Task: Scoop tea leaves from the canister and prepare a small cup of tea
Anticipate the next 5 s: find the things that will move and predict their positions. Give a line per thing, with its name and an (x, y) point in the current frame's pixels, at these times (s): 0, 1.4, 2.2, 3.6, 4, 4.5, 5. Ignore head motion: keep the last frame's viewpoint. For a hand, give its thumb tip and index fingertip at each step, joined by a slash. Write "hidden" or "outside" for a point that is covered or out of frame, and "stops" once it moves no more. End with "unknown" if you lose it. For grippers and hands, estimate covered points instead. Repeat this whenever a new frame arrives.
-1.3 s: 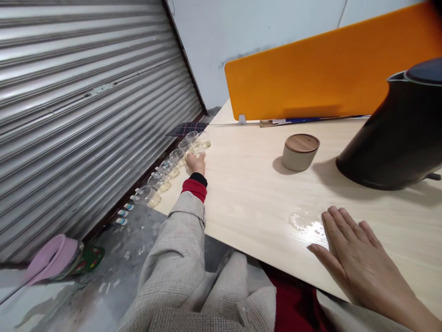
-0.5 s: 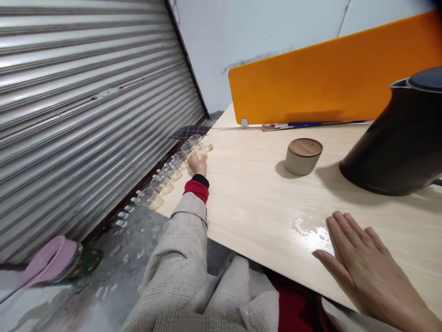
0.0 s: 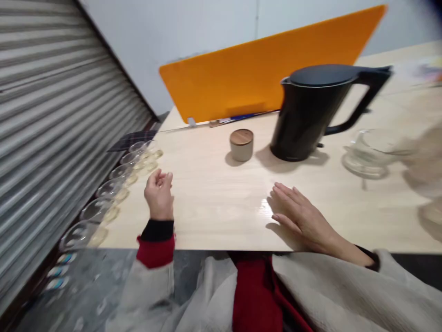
clear plastic cup: hidden outside (282, 172) (249, 174) stops
grey-green ceramic tea canister: (242, 148) (242, 148) (242, 148) (242, 148) (242, 148) (256, 145) (257, 209)
round wooden lid: (242, 136) (242, 136) (242, 136) (242, 136) (242, 137) (264, 127) (259, 204)
left hand: (180, 177)/(172, 172) (256, 216)/(253, 207) (247, 212)/(247, 204) (230, 199)/(230, 192) stops
right hand: (277, 214)/(272, 191) outside (289, 178)/(286, 182) (239, 148)/(246, 124) (238, 147)/(241, 127) (256, 154)/(257, 112) (256, 225)/(254, 185)

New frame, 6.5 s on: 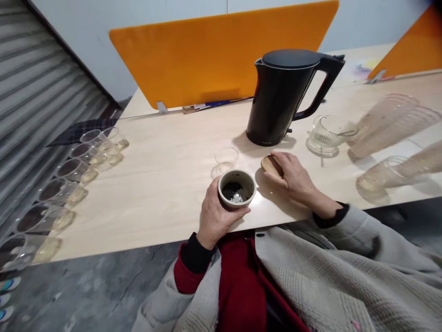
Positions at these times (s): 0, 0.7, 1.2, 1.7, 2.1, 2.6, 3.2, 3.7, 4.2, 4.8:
long gold spoon: (340, 135) (344, 134) (320, 146) (284, 163) (239, 185) (242, 178) (251, 167) (245, 144) (246, 143) (256, 141)
right hand: (264, 173)/(267, 154) (336, 142)/(356, 126) unknown

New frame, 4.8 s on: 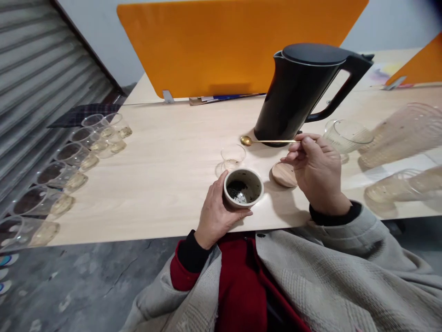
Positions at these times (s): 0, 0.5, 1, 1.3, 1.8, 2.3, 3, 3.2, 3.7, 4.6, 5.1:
grey-green ceramic tea canister: (242, 191) (240, 190) (239, 190) (239, 190) (240, 190) (241, 190) (235, 195) (234, 195) (256, 182) (236, 145) (228, 131)
round wooden lid: (284, 174) (284, 174) (284, 174) (284, 174) (284, 174) (280, 174) (239, 190) (238, 190) (268, 173) (239, 133) (228, 118)
long gold spoon: (268, 141) (331, 135) (363, 134) (349, 139) (347, 139) (352, 140) stops
left hand: (253, 213)/(229, 171) (251, 208)/(229, 170) (250, 207)/(227, 169) (250, 207)/(228, 170) (251, 208)/(228, 169) (252, 209)/(228, 170) (254, 213)/(232, 174) (254, 213)/(232, 175) (251, 219)/(232, 176) (248, 216)/(234, 183) (231, 197)/(217, 171)
right hand: (302, 135)/(298, 139) (373, 144)/(372, 146) (382, 142)/(369, 137) (356, 144)/(347, 142) (359, 141)/(356, 131) (270, 183)/(273, 161) (227, 219)/(225, 174) (225, 216)/(222, 174) (253, 186)/(251, 152) unknown

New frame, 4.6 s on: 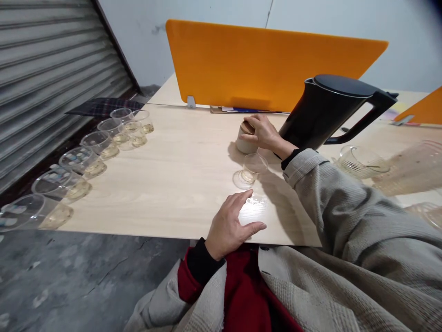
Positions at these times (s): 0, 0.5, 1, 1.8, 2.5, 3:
clear plastic cup: (252, 168) (252, 168) (257, 176) (256, 184) stops
grey-green ceramic tea canister: (258, 156) (249, 141) stops
round wooden lid: (263, 144) (252, 129) stops
black electric kettle: (321, 113) (321, 113) (321, 113) (321, 113) (321, 113) (318, 122)
left hand: (268, 227)/(255, 192) (252, 205)/(239, 178) (258, 197)/(246, 171) (254, 202)/(239, 176) (247, 199)/(234, 176) (248, 200)/(239, 178)

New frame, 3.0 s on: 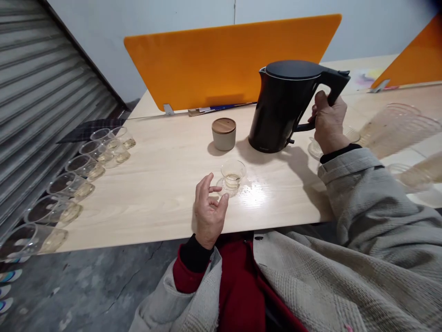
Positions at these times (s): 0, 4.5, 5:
left hand: (225, 193)/(213, 174) (227, 177)/(232, 166) (232, 188)/(227, 165)
right hand: (318, 89)/(320, 100) (312, 108)/(332, 92) (240, 187)/(233, 163)

